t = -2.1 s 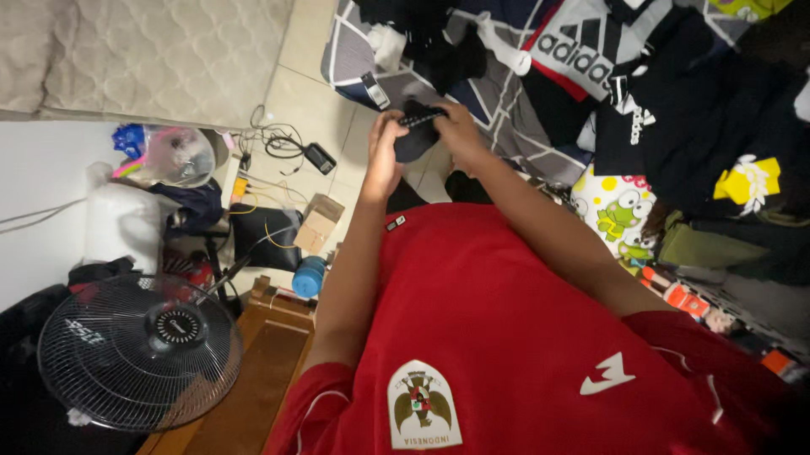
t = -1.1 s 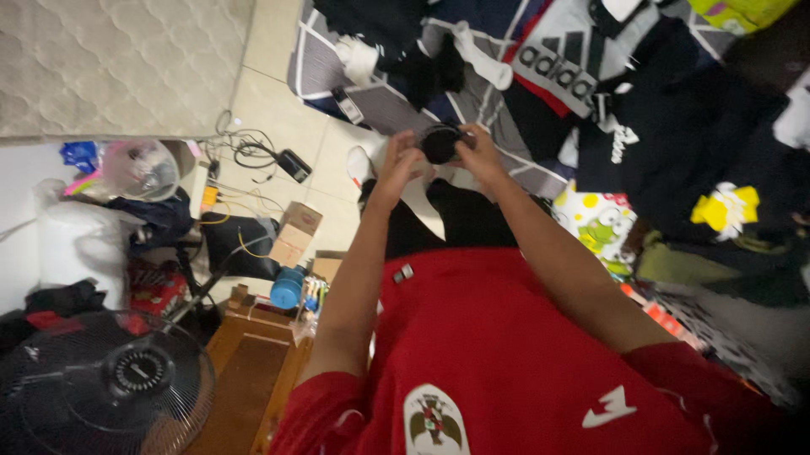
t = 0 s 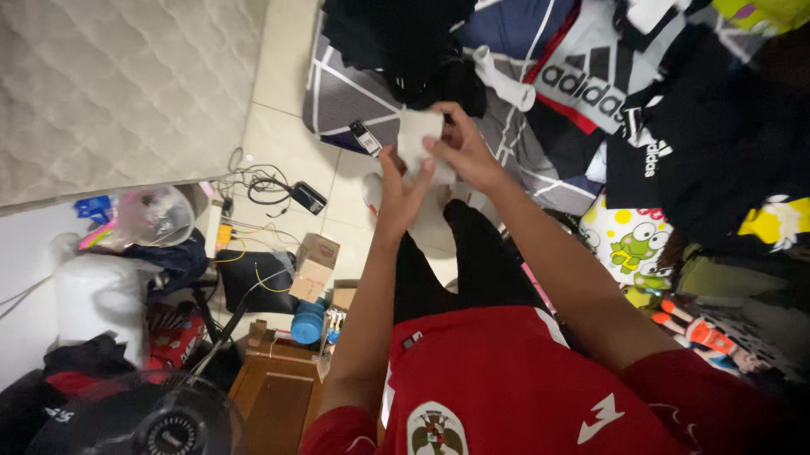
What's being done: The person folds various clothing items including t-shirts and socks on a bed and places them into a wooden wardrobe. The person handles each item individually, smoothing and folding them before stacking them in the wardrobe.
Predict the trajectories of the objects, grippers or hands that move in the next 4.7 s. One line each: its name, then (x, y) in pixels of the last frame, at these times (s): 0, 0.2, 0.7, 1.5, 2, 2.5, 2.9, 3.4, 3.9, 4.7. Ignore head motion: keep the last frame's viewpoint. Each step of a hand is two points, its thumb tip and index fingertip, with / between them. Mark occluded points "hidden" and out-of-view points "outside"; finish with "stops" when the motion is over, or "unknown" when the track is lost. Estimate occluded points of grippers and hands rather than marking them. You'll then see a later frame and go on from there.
off-white pair of socks: (419, 139) (428, 193) (416, 316) (545, 411) outside outside (354, 428) (385, 435) (327, 412) (246, 379)
left hand: (423, 162)/(413, 144) (427, 198)/(411, 160) (395, 282)/(387, 255) (241, 356)/(200, 315) (359, 380)/(312, 330) (301, 344)/(242, 314) (265, 345)/(249, 296) (302, 301)/(303, 269) (179, 353)/(166, 322) (225, 275)/(240, 263)
right hand: (429, 140)/(427, 115) (441, 169)/(432, 163) (440, 270)/(434, 253) (573, 243)/(570, 229) (460, 310)/(472, 303) (456, 388)/(455, 371) (427, 277)/(405, 262) (415, 328)/(364, 320) (452, 262)/(433, 234) (460, 221)/(455, 189)

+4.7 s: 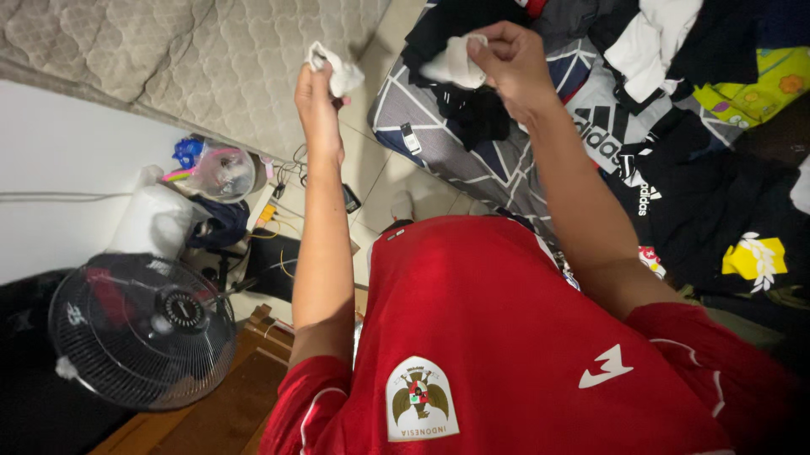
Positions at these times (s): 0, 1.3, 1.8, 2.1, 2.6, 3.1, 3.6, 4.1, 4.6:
off-white pair of socks: (335, 71) (414, 75) (443, 74) (437, 77) (450, 94) (457, 84) (476, 95) (466, 102) (484, 128)
left hand: (324, 69)/(333, 70) (401, 69)/(420, 64) (431, 81)/(439, 78) (408, 70)/(435, 61) (435, 74)/(454, 79) (432, 57)/(449, 64) (449, 73)/(463, 72) (452, 68)/(465, 80) (453, 107)/(463, 116)
right hand: (469, 51)/(470, 37) (448, 65)/(440, 62) (465, 55)/(457, 59) (465, 55)/(454, 60) (472, 60)/(465, 66) (479, 61)/(474, 60) (488, 57)/(484, 68) (481, 66)/(472, 75) (487, 123)/(486, 112)

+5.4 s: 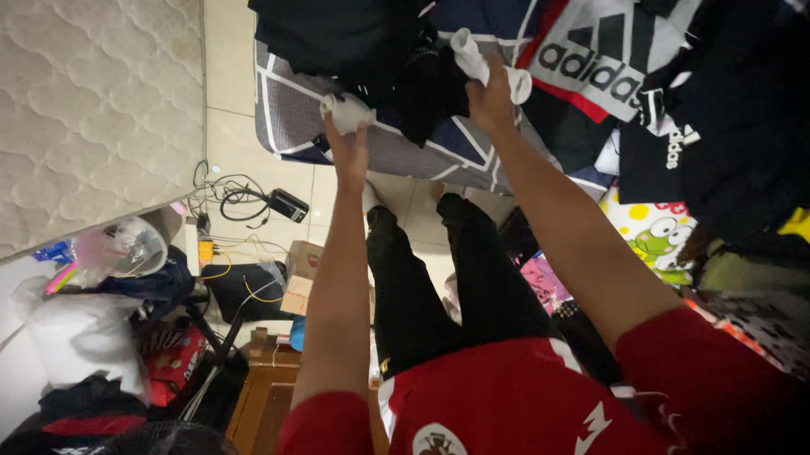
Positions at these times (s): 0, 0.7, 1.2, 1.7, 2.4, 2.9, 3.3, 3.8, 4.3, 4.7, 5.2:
bright white pair of socks: (489, 67) (478, 153) (489, 443) hidden hidden outside outside outside outside outside outside
left hand: (365, 125)/(329, 115) (472, 171)/(447, 123) (473, 393)/(458, 339) outside/(216, 416) outside outside outside outside outside outside outside
right hand: (474, 88)/(485, 63) (503, 143)/(491, 129) (490, 306)/(475, 279) outside outside outside outside (430, 410)/(433, 387) outside outside outside

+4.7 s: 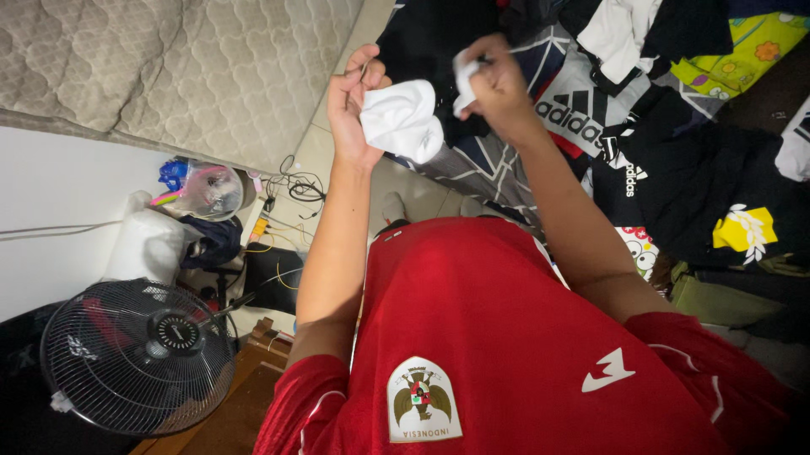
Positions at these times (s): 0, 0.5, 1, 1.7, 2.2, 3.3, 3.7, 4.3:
bright white pair of socks: (405, 119) (412, 105) (412, 96) (446, 81) (445, 65) (375, 113) (374, 93) (386, 68)
left hand: (356, 75)/(373, 53) (410, 93)/(402, 86) (395, 74)/(391, 72) (396, 77)/(407, 78) (376, 61)/(369, 52) (331, 79)/(345, 69) (308, 72)/(314, 50) (340, 62)/(331, 33)
right hand: (471, 77)/(468, 64) (433, 88)/(426, 91) (453, 70)/(448, 53) (460, 70)/(453, 49) (503, 72)/(504, 26) (428, 128)/(422, 116) (440, 96)/(439, 84) (464, 60)/(475, 29)

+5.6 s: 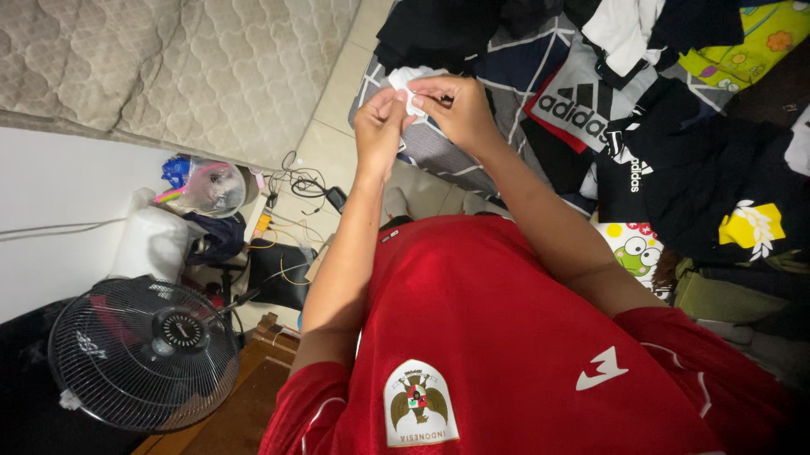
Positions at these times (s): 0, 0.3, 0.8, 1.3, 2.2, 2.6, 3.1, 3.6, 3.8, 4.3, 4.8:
bright white pair of socks: (410, 88) (410, 90) (427, 102) (433, 108) (436, 109) (449, 81) (401, 135) (395, 106) stops
plain charcoal pair of socks: (466, 110) (466, 110) (466, 110) (466, 110) (466, 110) (466, 110) (466, 110) (466, 110) (473, 114) (495, 124) (483, 98)
left hand: (404, 94)/(410, 90) (404, 95)/(407, 89) (407, 95)/(420, 92) (406, 89)/(436, 82) (414, 71)/(427, 84) (451, 67)/(445, 49) (396, 115)/(382, 125) (409, 100)/(389, 86) (406, 99)/(382, 86) (461, 141)/(455, 124) (436, 105)/(449, 104)
right hand: (417, 100)/(413, 85) (424, 104)/(418, 84) (442, 81)/(433, 75) (454, 72)/(446, 73) (454, 78)/(444, 92) (462, 43)/(453, 60) (486, 147)/(485, 152) (478, 133)/(497, 123) (487, 118)/(497, 121) (518, 119)/(512, 123) (527, 95)/(514, 98)

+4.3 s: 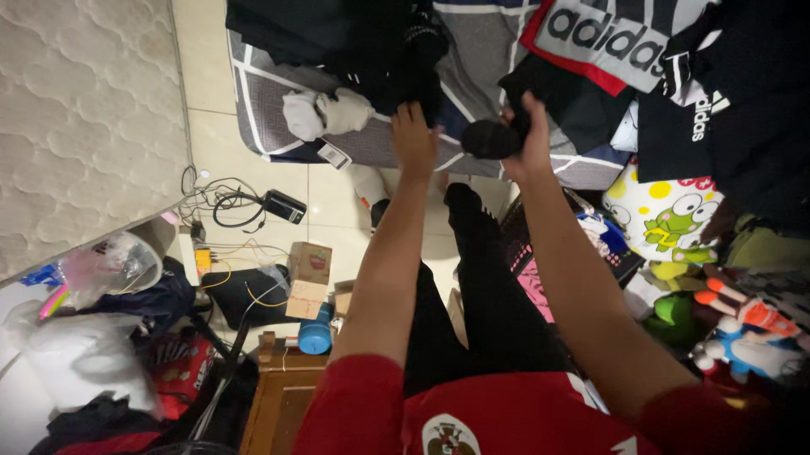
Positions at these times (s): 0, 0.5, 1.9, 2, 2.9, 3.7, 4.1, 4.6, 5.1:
plain charcoal pair of socks: (496, 126) (519, 212) outside outside outside outside outside outside (414, 454)
left hand: (435, 132)/(419, 107) (405, 198)/(428, 183) outside outside outside outside outside outside (372, 360)/(377, 305)
right hand: (529, 97)/(518, 101) (580, 132)/(548, 129) unknown

